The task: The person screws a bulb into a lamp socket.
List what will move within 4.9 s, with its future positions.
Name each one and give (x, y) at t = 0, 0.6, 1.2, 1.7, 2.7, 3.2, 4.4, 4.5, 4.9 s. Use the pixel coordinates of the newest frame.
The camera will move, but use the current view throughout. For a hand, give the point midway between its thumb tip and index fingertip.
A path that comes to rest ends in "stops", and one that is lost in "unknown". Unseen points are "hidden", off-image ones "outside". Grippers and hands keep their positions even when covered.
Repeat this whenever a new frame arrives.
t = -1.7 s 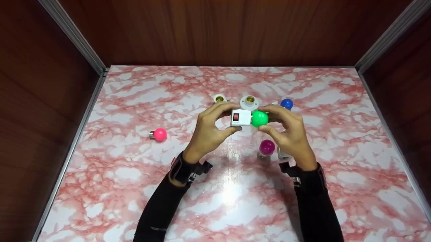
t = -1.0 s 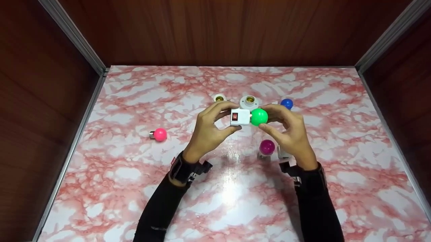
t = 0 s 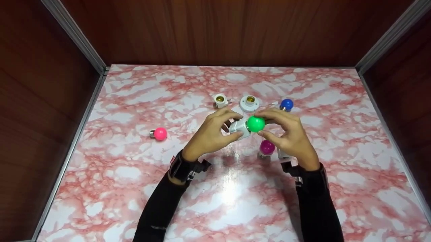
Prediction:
green bulb: (255, 124) (251, 129) (247, 137) (241, 144) stops
white socket with red switch: (240, 128) (239, 135) (240, 143) (239, 152) stops
left hand: (246, 124) (246, 131) (243, 139) (240, 148) (224, 135) (192, 119) (224, 96) (226, 97) (226, 104)
right hand: (259, 122) (256, 127) (276, 114) (296, 106) (304, 108) (300, 110) (291, 97) (290, 98) (291, 103)

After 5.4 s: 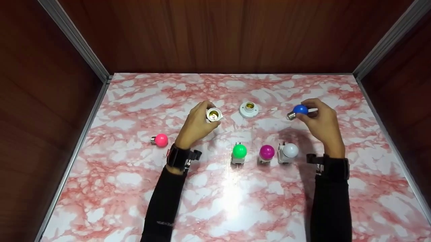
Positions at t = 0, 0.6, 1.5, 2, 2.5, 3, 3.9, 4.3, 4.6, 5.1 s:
blue bulb: (300, 111) (297, 107) (265, 115) (256, 118) stops
white socket with green switch: (213, 115) (221, 114) (228, 117) (230, 119) (232, 119) stops
left hand: (221, 113) (227, 113) (237, 116) stops
right hand: (302, 106) (299, 105) (266, 114) (257, 117) (253, 117) (254, 119) (256, 117) (256, 116) stops

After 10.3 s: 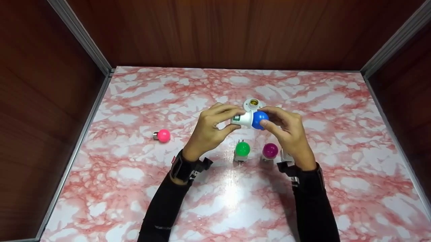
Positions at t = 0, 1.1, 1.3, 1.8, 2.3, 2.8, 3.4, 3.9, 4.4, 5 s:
blue bulb: (260, 120) (260, 118) (260, 118) (260, 118) (259, 118) (259, 119) (258, 114) (257, 117) (253, 121) (241, 123)
white socket with green switch: (242, 119) (241, 116) (241, 116) (241, 117) (241, 118) (241, 119) (240, 115) (239, 121) (236, 127) (228, 130)
left hand: (248, 117) (245, 113) (246, 113) (246, 114) (246, 115) (246, 116) (244, 114) (246, 118) (244, 125) (236, 128)

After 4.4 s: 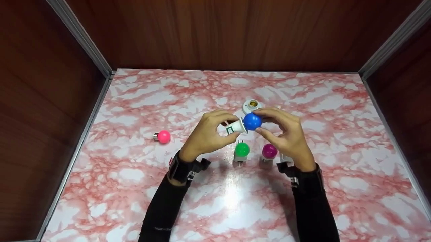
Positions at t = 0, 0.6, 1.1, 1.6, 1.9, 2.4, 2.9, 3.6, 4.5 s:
blue bulb: (252, 122) (240, 123) (227, 132) (227, 145) (226, 149) stops
white socket with green switch: (236, 127) (227, 130) (221, 139) (224, 152) (225, 156) stops
left hand: (243, 125) (235, 128) (227, 139) (230, 149) (230, 152) (229, 153) (220, 149) (187, 130) (172, 133)
right hand: (260, 119) (264, 115) (286, 107) (301, 104) (303, 104) (304, 103) (295, 105) (282, 108) (258, 104)

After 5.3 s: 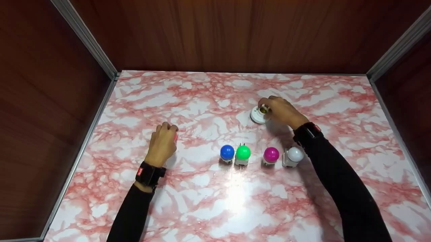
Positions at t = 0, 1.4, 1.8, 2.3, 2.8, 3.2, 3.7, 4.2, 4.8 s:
pink bulb: (175, 137) (200, 121) (211, 114) (218, 115) (229, 119) (235, 123) stops
round white lamp socket: (261, 114) (290, 113) (289, 116) (273, 123) (261, 125) (256, 129) (255, 127) stops
left hand: (177, 133) (209, 118) (218, 111) (224, 112) (234, 116) (241, 121) (241, 120) (238, 119) (237, 118)
right hand: (266, 110) (299, 108) (295, 107) (278, 116) (263, 120) (256, 123) (260, 126) stops

